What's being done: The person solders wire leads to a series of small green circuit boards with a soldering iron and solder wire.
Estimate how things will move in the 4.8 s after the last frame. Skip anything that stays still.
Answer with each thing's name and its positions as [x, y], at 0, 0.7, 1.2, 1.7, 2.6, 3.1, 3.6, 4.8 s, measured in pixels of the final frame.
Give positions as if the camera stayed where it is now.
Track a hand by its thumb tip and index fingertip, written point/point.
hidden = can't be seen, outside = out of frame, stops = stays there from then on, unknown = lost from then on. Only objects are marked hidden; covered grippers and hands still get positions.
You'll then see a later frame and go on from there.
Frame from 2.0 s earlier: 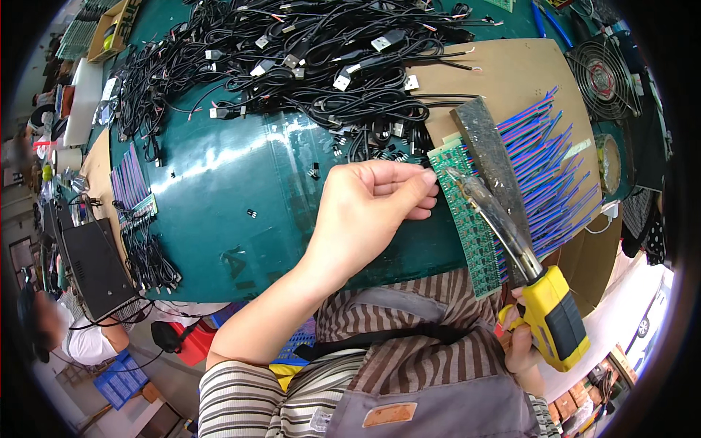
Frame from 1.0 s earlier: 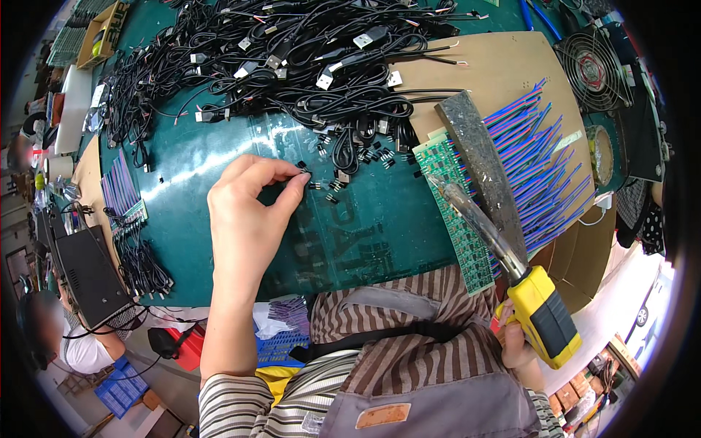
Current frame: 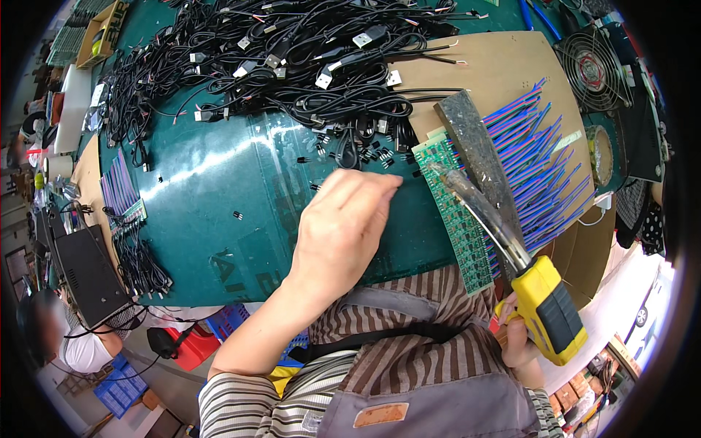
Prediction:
yellow soldering gun: [539, 289] [547, 291] [532, 299] [530, 302] [552, 293] [545, 294] [537, 305] [530, 310]
small black three-pin component: [400, 181] [394, 191] [424, 185] [423, 184] stops
small black three-pin component: [315, 187] [315, 187] [315, 187] [315, 187] [320, 187] [323, 187] [426, 199] [427, 196]
left hand: [385, 193]/[395, 179] [382, 202]/[388, 186] [415, 183]/[415, 183] [415, 184]/[415, 186] [311, 190]/[306, 170] [312, 192]/[311, 180] [419, 192]/[416, 195] [421, 193]/[414, 196]
right hand: [499, 321]/[506, 296] [513, 320]/[512, 301] [498, 331]/[501, 308] [492, 330]/[497, 311] [527, 317]/[521, 282] [512, 331]/[518, 280] [503, 333]/[500, 317] [494, 337]/[500, 313]

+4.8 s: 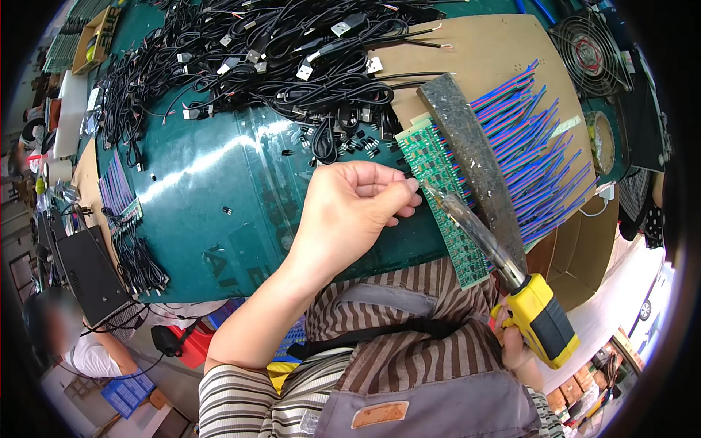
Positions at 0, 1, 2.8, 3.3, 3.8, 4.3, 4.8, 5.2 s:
yellow soldering gun: [532, 303] [556, 289] [529, 308] [529, 309] [545, 316] [542, 310] stops
small black three-pin component: [227, 210] [227, 210] [423, 198] stops
small black three-pin component: [317, 190] [317, 190] [317, 190] [317, 190] [317, 190] [325, 190] [332, 191] [424, 211]
left hand: [414, 182]/[408, 186] [220, 212]/[214, 195] [412, 192]/[413, 198] unknown
right hand: [496, 331]/[502, 307] [530, 315]/[522, 273] [493, 334]/[501, 311] [493, 334]/[500, 313] [504, 336]/[503, 318] [513, 326]/[508, 309] [507, 326]/[503, 315] [504, 328]/[503, 311]

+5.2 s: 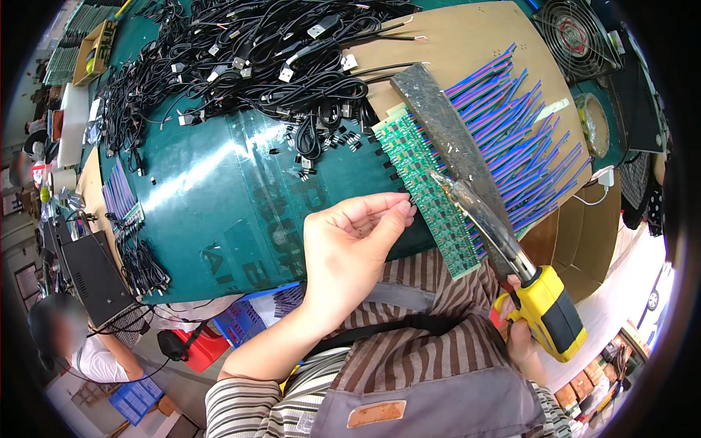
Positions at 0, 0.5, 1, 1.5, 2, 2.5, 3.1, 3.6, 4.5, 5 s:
yellow soldering gun: [542, 297] [533, 299] [530, 301] [531, 303] [544, 299] [543, 297] [538, 297] [538, 295] [529, 307] [525, 308]
small black three-pin component: [305, 175] [305, 175] [305, 175] [305, 175] [305, 175] [301, 170] [294, 183] [367, 194] [420, 205] [415, 204]
left hand: [403, 206]/[406, 197] [405, 200]/[400, 197] [407, 196]/[402, 198] [407, 195]/[403, 198] [396, 203]/[392, 195] [298, 174]/[287, 172] [288, 186]/[279, 185] [354, 206]/[358, 196] [412, 208]/[410, 203] [408, 207]/[407, 205]
right hand: [506, 323]/[504, 305] [497, 325]/[502, 300] [495, 329]/[502, 307] [497, 331]/[501, 310] [513, 318]/[504, 312] [513, 318]/[504, 305] [505, 322]/[503, 303] [504, 322]/[502, 300] [493, 339]/[506, 295] [492, 337]/[506, 295]

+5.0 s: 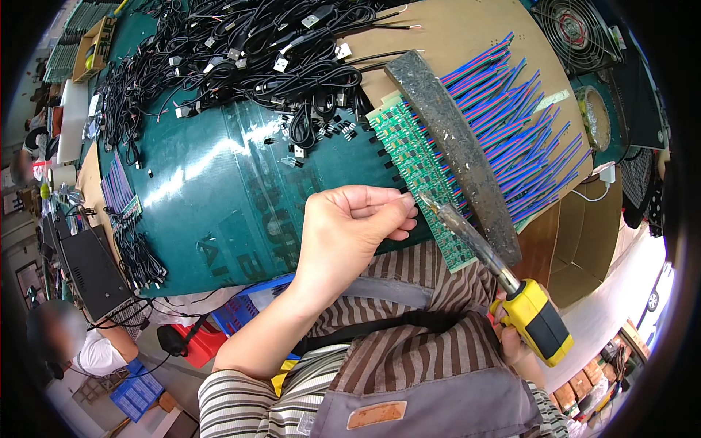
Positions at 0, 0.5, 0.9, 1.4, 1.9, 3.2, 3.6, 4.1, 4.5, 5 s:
yellow soldering gun: [527, 307] [523, 310] [524, 310] [544, 310] [545, 311] [521, 314] stops
small black three-pin component: [292, 162] [292, 162] [292, 162] [292, 162] [299, 159] [414, 213] [418, 210] stops
right hand: [492, 336]/[507, 293] [486, 338]/[509, 290] [495, 342]/[516, 294] [510, 329]/[512, 306] [511, 327]/[515, 305] [492, 349]/[501, 307] [493, 332]/[501, 307] [492, 332]/[498, 309] [490, 335]/[496, 315] [492, 334]/[499, 309]

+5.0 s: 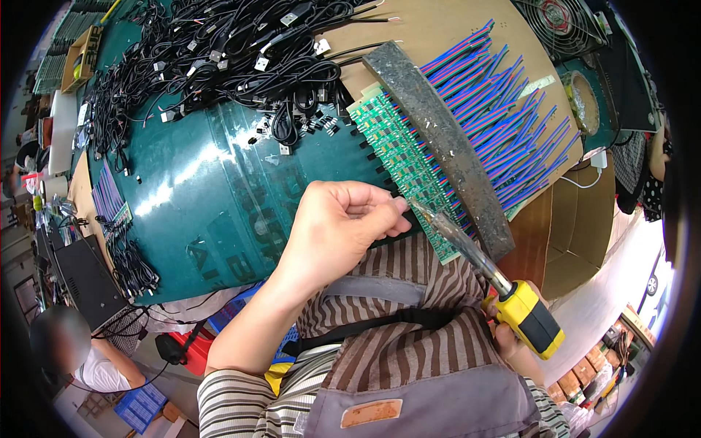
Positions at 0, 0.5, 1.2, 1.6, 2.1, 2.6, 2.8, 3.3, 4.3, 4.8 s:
yellow soldering gun: [519, 306] [526, 308] [537, 296] [539, 297] [539, 293] [532, 298] [530, 300] [522, 307] [517, 310] [532, 306]
small black three-pin component: [252, 140] [252, 140] [252, 140] [241, 130] [245, 132] [341, 193] [407, 226] [411, 216] stops
left hand: [403, 200]/[401, 211] [403, 200]/[402, 209] [402, 201]/[402, 208] [237, 138]/[230, 134] [246, 143]/[238, 134] [333, 202]/[331, 186] [396, 238]/[394, 219] [404, 215]/[399, 212] stops
right hand: [490, 328]/[496, 303] [492, 330]/[497, 306] [511, 320]/[504, 290] [509, 319]/[502, 293] [512, 318]/[503, 292] [502, 321]/[501, 299] [499, 322]/[502, 298] [493, 330]/[498, 302] [489, 326]/[498, 307] [501, 328]/[504, 302]

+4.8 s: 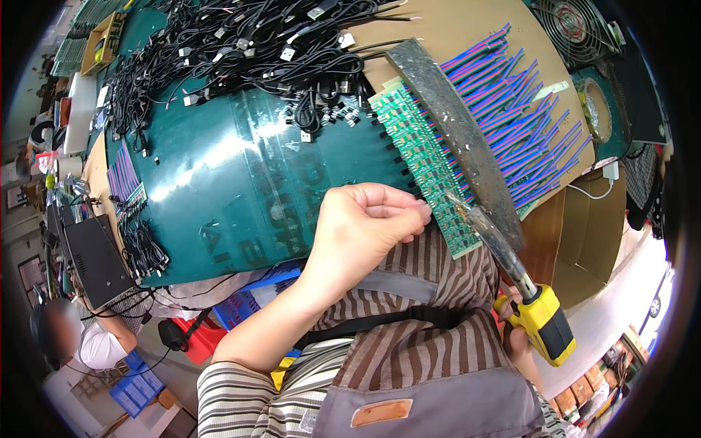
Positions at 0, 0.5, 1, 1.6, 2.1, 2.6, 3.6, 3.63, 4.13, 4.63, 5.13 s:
yellow soldering gun: [539, 311] [541, 305] [535, 305] [527, 310] [527, 309] [546, 303] [572, 285] [572, 285] [574, 285] [570, 286] [567, 286]
small black three-pin component: hidden [293, 125] [400, 221] [424, 214] [428, 223] hidden hidden hidden hidden hidden hidden
left hand: [423, 209]/[415, 205] [283, 129]/[274, 119] [388, 222]/[390, 215] [420, 215]/[421, 214] [420, 222]/[420, 215] [397, 140]/[399, 125] [337, 122]/[330, 113] [337, 125]/[329, 116] [338, 149]/[333, 145] [357, 162]/[348, 133] [443, 224]/[466, 206]
right hand: [507, 331]/[511, 306] [512, 327]/[507, 303] [504, 326]/[507, 299] [499, 329]/[504, 303] [500, 329]/[505, 301] [512, 332]/[518, 282] [547, 313]/[540, 265] [547, 313]/[541, 266] [553, 311]/[542, 264] [547, 311]/[538, 264] [544, 313]/[534, 266]

